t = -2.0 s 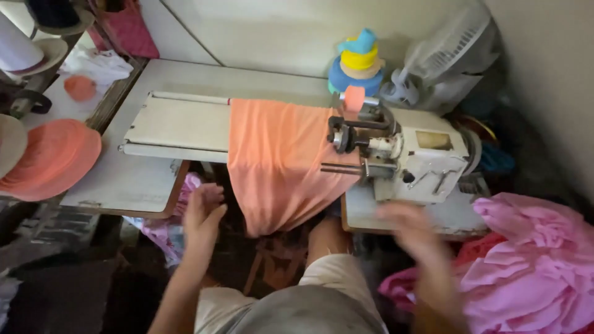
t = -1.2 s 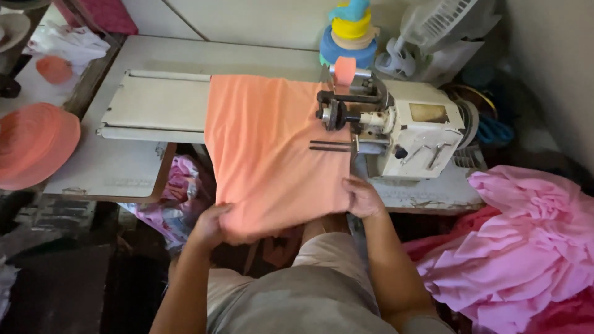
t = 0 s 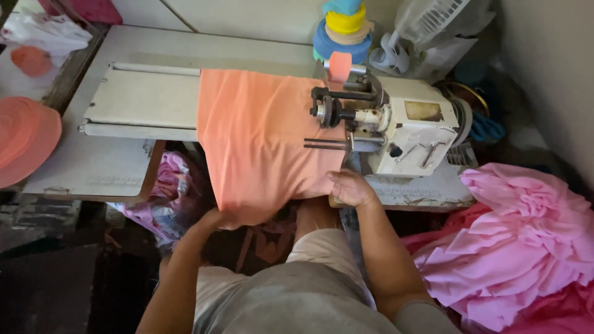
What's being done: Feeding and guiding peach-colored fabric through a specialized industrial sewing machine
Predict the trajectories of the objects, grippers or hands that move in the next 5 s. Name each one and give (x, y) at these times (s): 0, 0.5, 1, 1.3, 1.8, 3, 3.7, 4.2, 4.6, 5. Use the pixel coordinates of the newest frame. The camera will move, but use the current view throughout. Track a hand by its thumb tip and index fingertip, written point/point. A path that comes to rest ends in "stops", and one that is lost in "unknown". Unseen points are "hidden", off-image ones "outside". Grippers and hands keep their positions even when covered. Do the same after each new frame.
left hand: (237, 214)/(234, 214) (235, 201)/(232, 199) (235, 203)/(231, 201) (234, 196)/(225, 194) (232, 182)/(226, 180) (235, 191)/(229, 189) (228, 187)/(228, 186) (244, 189)/(246, 187) (231, 184)/(229, 181) (229, 182)/(227, 177)
right hand: (333, 178)/(331, 181) (330, 182)/(325, 179) (330, 178)/(323, 176) (327, 175)/(319, 172) (330, 173)/(323, 170) (331, 175)/(326, 173) (329, 173)/(321, 170) (328, 173)/(320, 171) (329, 175)/(321, 172) (331, 177)/(325, 175)

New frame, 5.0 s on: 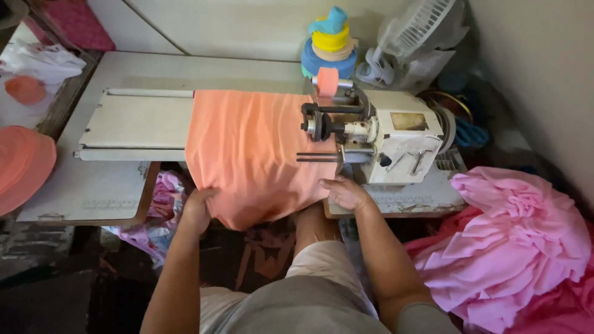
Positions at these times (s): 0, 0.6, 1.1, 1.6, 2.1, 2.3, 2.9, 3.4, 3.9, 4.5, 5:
left hand: (224, 193)/(222, 188) (218, 193)/(213, 184) (223, 195)/(214, 193) (214, 188)/(205, 180) (219, 196)/(212, 186) (214, 191)/(210, 179) (225, 194)/(219, 185) (218, 185)/(219, 185) (228, 190)/(222, 184) (229, 186)/(225, 181) (225, 187)/(220, 185)
right hand: (324, 184)/(317, 182) (321, 183)/(313, 180) (319, 181)/(311, 177) stops

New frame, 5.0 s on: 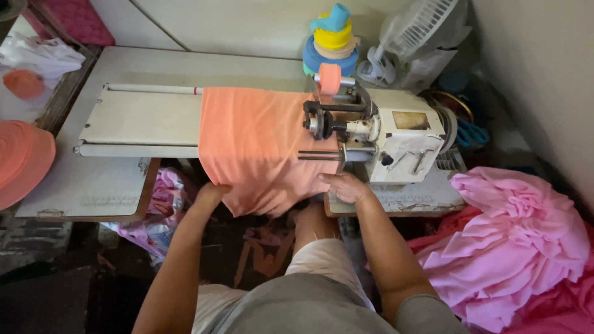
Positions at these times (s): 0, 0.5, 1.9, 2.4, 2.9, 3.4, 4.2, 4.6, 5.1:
left hand: (227, 185)/(221, 182) (229, 181)/(222, 178) (225, 185)/(219, 178) (215, 181)/(212, 176) (225, 180)/(220, 179) (221, 176)/(217, 172) (225, 186)/(221, 184) (220, 183)/(218, 181) (216, 176)/(214, 171)

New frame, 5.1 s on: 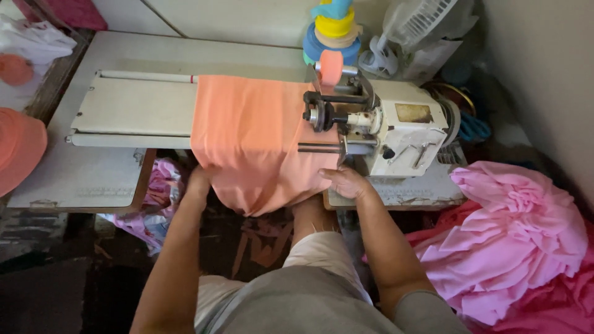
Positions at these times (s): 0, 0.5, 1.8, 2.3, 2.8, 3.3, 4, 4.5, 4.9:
left hand: (217, 167)/(214, 162) (222, 167)/(214, 162) (233, 185)/(226, 177) (229, 176)/(228, 172) (235, 183)/(229, 175) (228, 180)/(227, 176) (227, 179)/(223, 170) (227, 171)/(217, 163) (228, 165)/(223, 156)

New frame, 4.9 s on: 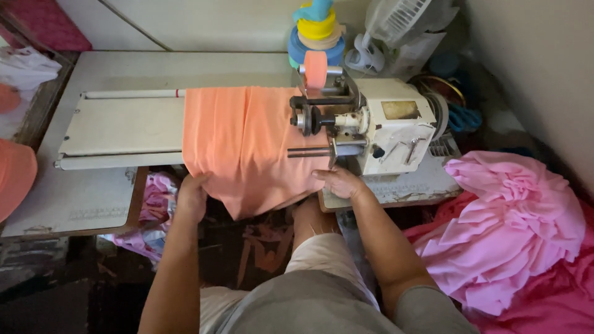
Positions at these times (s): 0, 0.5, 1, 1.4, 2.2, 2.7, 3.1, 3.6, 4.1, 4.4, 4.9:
left hand: (220, 172)/(215, 164) (225, 185)/(222, 179) (223, 179)/(220, 174) (225, 181)/(219, 176) (225, 183)/(220, 177) (224, 174)/(222, 174) (226, 177)/(221, 174) (220, 179)/(215, 175) (215, 175)/(208, 170) (213, 175)/(207, 168) (220, 186)/(216, 178)

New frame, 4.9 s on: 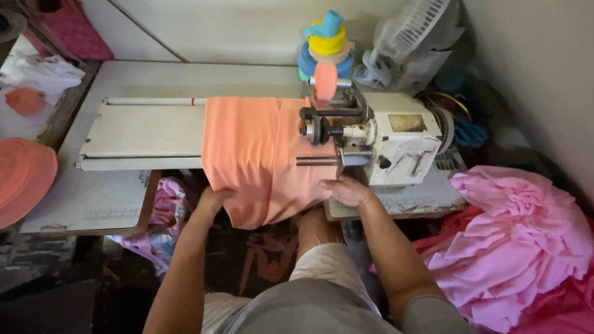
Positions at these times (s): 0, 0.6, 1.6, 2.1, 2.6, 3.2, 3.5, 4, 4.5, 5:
left hand: (232, 191)/(227, 183) (231, 188)/(226, 181) (233, 190)/(228, 182) (235, 192)/(233, 180) (238, 193)/(235, 186) (239, 193)/(236, 183) (236, 186)/(236, 177) (205, 171)/(218, 165) (238, 222)/(240, 218) (222, 213)/(223, 206)

